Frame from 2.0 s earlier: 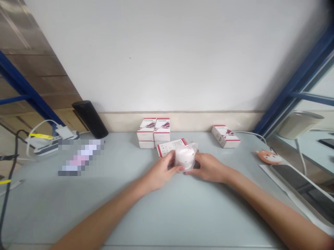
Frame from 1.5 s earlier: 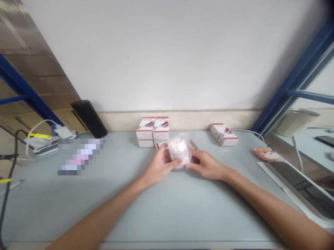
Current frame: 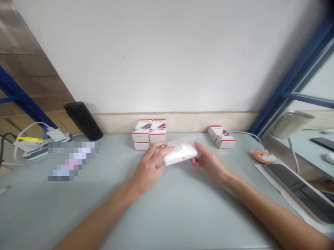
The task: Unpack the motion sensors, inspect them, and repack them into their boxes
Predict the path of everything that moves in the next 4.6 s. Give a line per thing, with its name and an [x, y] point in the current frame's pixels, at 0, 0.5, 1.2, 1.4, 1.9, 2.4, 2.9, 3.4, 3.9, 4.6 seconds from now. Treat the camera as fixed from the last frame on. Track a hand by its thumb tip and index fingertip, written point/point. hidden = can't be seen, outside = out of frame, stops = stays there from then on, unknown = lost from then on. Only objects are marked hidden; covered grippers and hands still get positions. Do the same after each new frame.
white motion sensor in clear plastic bag: [180, 153] [178, 153] [181, 160] [178, 154] [180, 146] [174, 157] [185, 145] [194, 139] [198, 136] [189, 136]
red and white sensor box: [161, 150] [161, 150] [161, 150] [161, 150] [161, 150] [161, 150] [161, 150] [172, 151] [176, 150] [175, 148]
left hand: [161, 159]/[174, 150] [172, 161]/[172, 147] [172, 155]/[178, 145] [166, 149]/[178, 143] [168, 147]/[174, 158] [158, 142]/[168, 160] [164, 145]/[163, 144] [165, 160]/[166, 147] [167, 159]/[167, 147] [168, 155]/[163, 145]
right hand: [194, 142]/[192, 153] [192, 143]/[197, 154] [193, 144]/[196, 157] [192, 144]/[199, 157] [196, 144]/[199, 156] [184, 168]/[186, 147] [182, 161]/[187, 141] [192, 145]/[196, 135] [194, 143]/[203, 134] [197, 146]/[192, 133]

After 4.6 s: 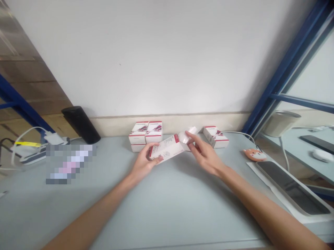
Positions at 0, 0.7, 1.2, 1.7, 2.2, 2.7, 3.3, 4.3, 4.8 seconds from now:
red and white sensor box: [168, 149] [169, 149] [170, 150] [168, 149] [168, 151] [169, 151] [171, 157] [175, 171] [180, 173]
left hand: [164, 156]/[159, 147] [162, 151]/[160, 147] [163, 152]/[161, 148] [160, 150]/[160, 147] [163, 155]/[160, 148] [169, 164]/[163, 144] [173, 173]/[169, 146] [184, 192]/[183, 163] unknown
right hand: [191, 147]/[186, 134] [191, 143]/[184, 135] [192, 139]/[203, 127] [192, 139]/[196, 134] [189, 146]/[186, 145] [188, 150]/[186, 141] [184, 158]/[186, 141] [180, 166]/[178, 151] [180, 168]/[178, 161]

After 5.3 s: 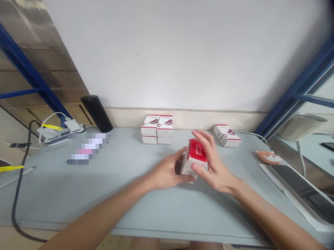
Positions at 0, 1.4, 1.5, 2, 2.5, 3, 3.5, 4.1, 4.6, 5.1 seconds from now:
red and white sensor box: [194, 160] [148, 117] [151, 117] stops
red and white sensor box: [227, 135] [222, 133] [223, 133] [208, 133] [185, 140] [187, 151] [190, 160] [192, 166] [181, 149] [183, 147]
left hand: [197, 180]/[194, 151] [149, 129]/[140, 131] [149, 131]/[142, 131] [144, 127]/[141, 129] [179, 146]/[174, 139] [185, 165]/[179, 141] [182, 165]/[185, 148] [184, 172]/[194, 169] [184, 157]/[188, 147] [183, 154]/[186, 142]
right hand: [190, 166]/[191, 134] [221, 140]/[228, 131] [221, 140]/[228, 132] [215, 132]/[212, 134] [198, 142]/[184, 142] [193, 158]/[193, 147] [213, 145]/[195, 151] [200, 144]/[194, 144] [194, 158]/[189, 145] [193, 153]/[197, 144]

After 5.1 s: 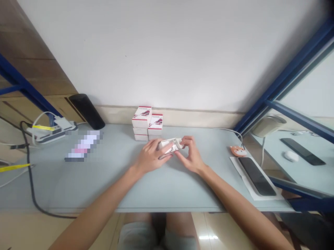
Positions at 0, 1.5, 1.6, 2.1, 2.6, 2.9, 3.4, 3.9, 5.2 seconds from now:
red and white sensor box: [169, 147] [160, 151] [164, 150] [164, 148] [166, 148] [163, 147] [162, 144] [161, 144] [170, 147]
white mounting bracket: hidden [163, 148] [169, 143] [185, 140] [183, 145] stops
small white mounting piece: hidden hidden hidden hidden hidden hidden [170, 143] [197, 139] hidden
left hand: [170, 152]/[172, 144] [169, 156]/[163, 150] [169, 157]/[164, 150] [167, 153]/[162, 149] [166, 153]/[165, 150] [165, 151]/[163, 151] [163, 149]/[163, 142] [163, 149]/[162, 137] [165, 151]/[173, 142]
right hand: [177, 152]/[181, 144] [167, 151]/[168, 148] [172, 147]/[172, 144] [184, 142]/[183, 140] [184, 144]/[178, 139] [177, 149]/[170, 147] [174, 147]/[169, 143] [194, 138]/[193, 138] [175, 144]/[174, 142]

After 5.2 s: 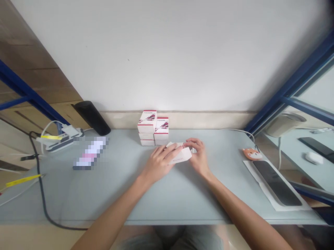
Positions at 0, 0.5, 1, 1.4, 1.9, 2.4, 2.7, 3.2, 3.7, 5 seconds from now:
red and white sensor box: [178, 153] [180, 149] [198, 133] [193, 132] [182, 133] stops
white motion sensor with antenna: hidden [193, 144] [231, 132] [220, 133] [206, 135] [184, 153] [184, 154] [179, 152] [179, 151] [189, 152]
clear plastic bag: hidden [196, 143] [233, 133] [222, 134] [208, 136] [186, 149] [196, 133] [219, 122] [211, 139] [211, 139]
left hand: [174, 157]/[181, 148] [178, 157]/[183, 147] [188, 139]/[199, 128] [189, 138]/[195, 129] [189, 143]/[189, 135] [179, 148]/[186, 149] [179, 150]/[185, 150] [175, 148]/[181, 147] [174, 148]/[179, 144] [182, 149]/[190, 148]
right hand: [183, 149]/[182, 148] [201, 136]/[199, 138] [235, 133]/[233, 132] unknown

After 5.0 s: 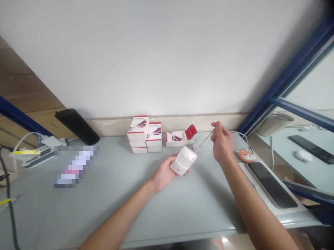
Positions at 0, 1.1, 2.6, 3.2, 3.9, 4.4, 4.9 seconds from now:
white motion sensor with antenna: [183, 160] [186, 168] [178, 169] [172, 165] [170, 161] [174, 164] [170, 160]
clear plastic bag: [202, 142] [202, 142] [202, 142] [202, 142] [202, 142] [196, 142] [185, 147]
left hand: [176, 157]/[184, 155] [181, 165]/[187, 161] [173, 165]/[177, 161] [165, 160]/[170, 155] [164, 158]/[169, 154] [167, 162]/[172, 156] [162, 159]/[167, 152]
right hand: [220, 122]/[211, 126] [246, 119]/[238, 128] [226, 127]/[223, 131] [190, 139]/[186, 143] [195, 144]/[196, 138] [199, 136]/[201, 137] [185, 145]/[184, 146]

